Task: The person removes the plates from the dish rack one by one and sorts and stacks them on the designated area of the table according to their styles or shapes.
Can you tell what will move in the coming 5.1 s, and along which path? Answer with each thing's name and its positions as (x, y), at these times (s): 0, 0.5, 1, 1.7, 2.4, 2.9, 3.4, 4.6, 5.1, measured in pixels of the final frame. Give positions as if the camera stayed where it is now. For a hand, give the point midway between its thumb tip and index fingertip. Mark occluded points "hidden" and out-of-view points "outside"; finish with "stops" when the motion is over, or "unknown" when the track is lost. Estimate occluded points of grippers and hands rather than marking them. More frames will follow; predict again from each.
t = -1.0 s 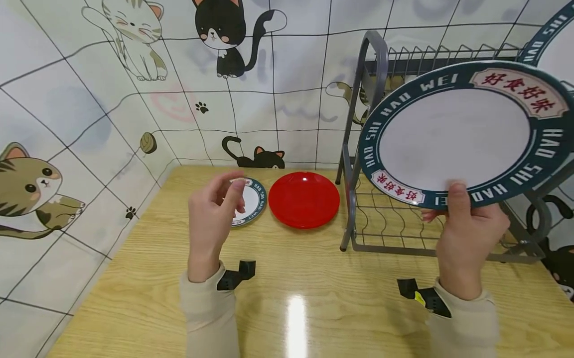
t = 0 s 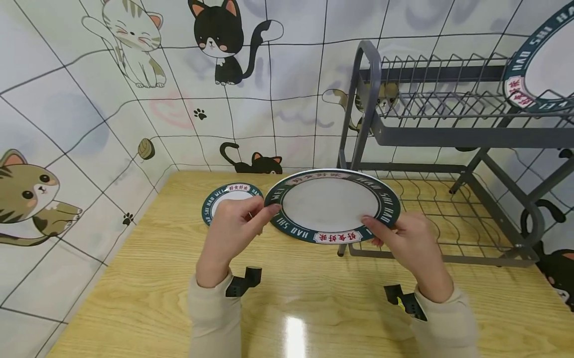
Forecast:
white plate with teal lettered rim: (331, 205) (329, 204) (329, 203) (326, 204) (327, 204) (325, 203) (321, 204) (308, 192) (291, 181)
left hand: (272, 219) (275, 213) (280, 217) (281, 220) (280, 220) (281, 217) (277, 213) (268, 202) (253, 196)
right hand: (368, 224) (366, 223) (365, 221) (362, 219) (364, 219) (362, 220) (357, 223) (365, 211) (381, 205)

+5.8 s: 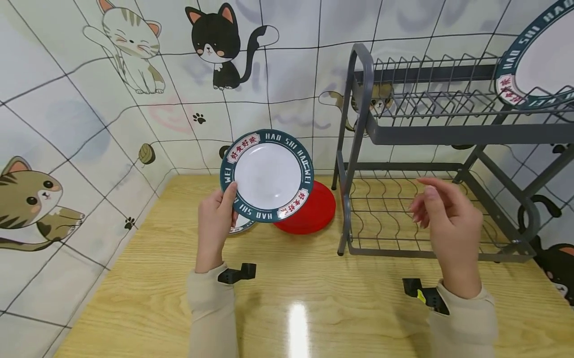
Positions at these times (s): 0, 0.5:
white plate with teal lettered rim: (267, 176) (247, 174)
left hand: (238, 195) (224, 194)
right hand: (427, 186) (450, 179)

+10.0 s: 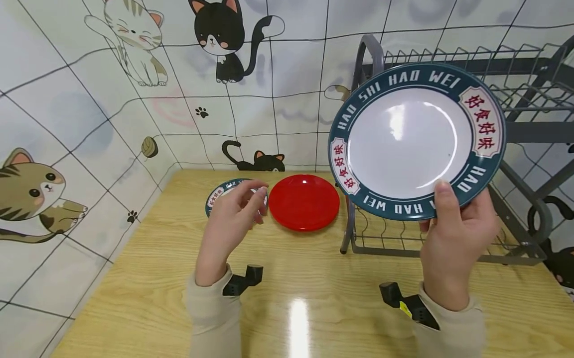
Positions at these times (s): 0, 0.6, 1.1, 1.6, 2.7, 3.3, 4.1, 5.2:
white plate with teal lettered rim: (411, 142) (357, 160) (332, 173) (311, 176) (295, 175) (280, 176) (255, 176) (238, 192)
left hand: (270, 189) (280, 190) (282, 187) (268, 185) (254, 182) (242, 180) (220, 177) (205, 190)
right hand: (451, 178) (399, 187) (375, 191) (348, 193) (334, 199) (317, 197) (296, 187) (273, 205)

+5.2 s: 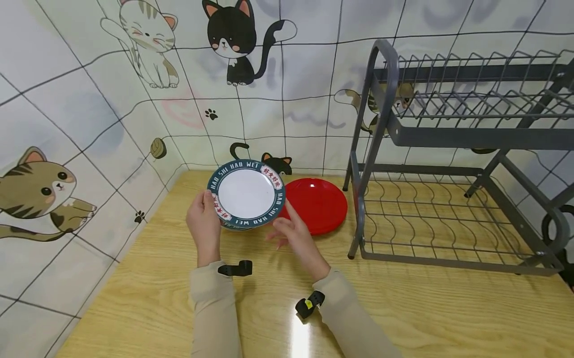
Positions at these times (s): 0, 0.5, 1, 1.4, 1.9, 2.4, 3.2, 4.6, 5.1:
white plate with teal lettered rim: (247, 194) (247, 203) (246, 206) (247, 209) (247, 208) stops
left hand: (213, 192) (216, 205) (218, 211) (218, 212) stops
right hand: (282, 208) (282, 216) (279, 222) (277, 225) (275, 228) (270, 226) stops

